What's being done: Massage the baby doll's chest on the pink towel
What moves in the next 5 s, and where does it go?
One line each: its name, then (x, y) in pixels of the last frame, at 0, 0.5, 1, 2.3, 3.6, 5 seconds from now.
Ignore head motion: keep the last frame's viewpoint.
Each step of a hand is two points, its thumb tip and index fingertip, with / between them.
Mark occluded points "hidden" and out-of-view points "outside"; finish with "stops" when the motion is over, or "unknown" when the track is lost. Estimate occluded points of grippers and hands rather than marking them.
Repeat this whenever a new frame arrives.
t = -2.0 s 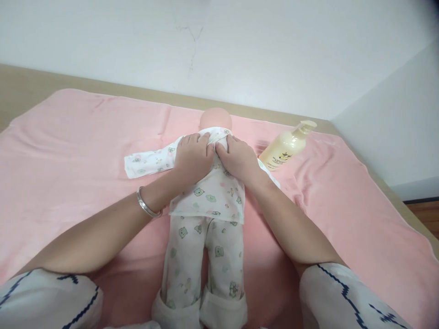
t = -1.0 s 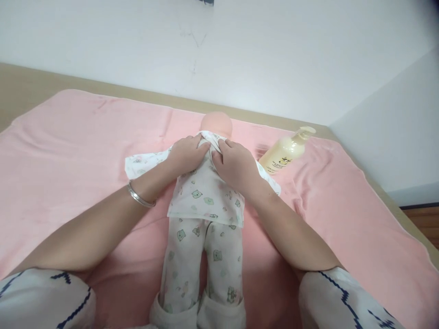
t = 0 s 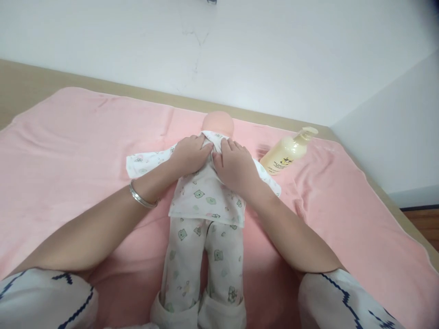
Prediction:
left hand: (208, 144)/(206, 152) (212, 151)/(211, 145) (207, 144)/(206, 138) (206, 149)/(206, 157) (204, 144)/(204, 155) (202, 144)/(205, 141)
right hand: (217, 151)/(221, 144) (222, 144)/(225, 140) (217, 146)/(228, 138) (218, 156)/(226, 142) (220, 155)/(217, 131) (215, 155)/(211, 141)

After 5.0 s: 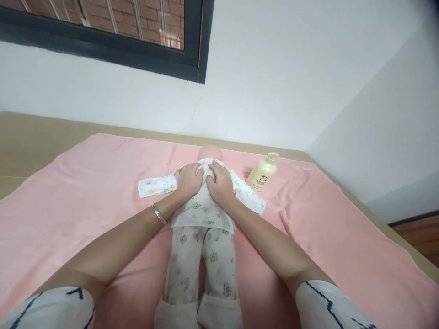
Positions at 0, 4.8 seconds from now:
baby doll in white patterned pajamas: (204, 216) outside

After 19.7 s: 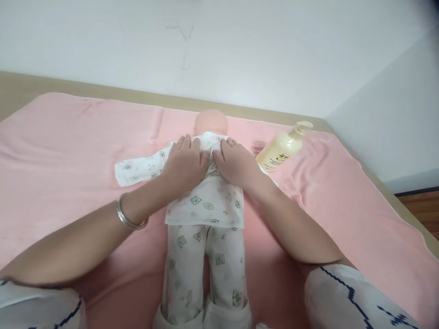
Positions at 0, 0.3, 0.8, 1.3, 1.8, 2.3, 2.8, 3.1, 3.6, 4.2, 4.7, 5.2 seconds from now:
left hand: (205, 152)/(203, 149) (203, 151)/(201, 159) (203, 158)/(208, 157) (204, 150)/(205, 153) (204, 152)/(204, 149) (201, 149)/(200, 159) (202, 145)/(201, 152) (202, 150)/(204, 147) (200, 147)/(203, 154) (199, 145)/(202, 147) (199, 146)/(202, 142) unknown
right hand: (217, 149)/(219, 148) (214, 153)/(220, 142) (214, 148)/(220, 141) (212, 154)/(214, 141) (216, 148)/(222, 135) (211, 155)/(216, 147) (210, 155)/(217, 149) (212, 149)/(218, 136) (211, 155)/(213, 149) (211, 150)/(216, 141) (209, 148)/(215, 133) (211, 152)/(212, 140)

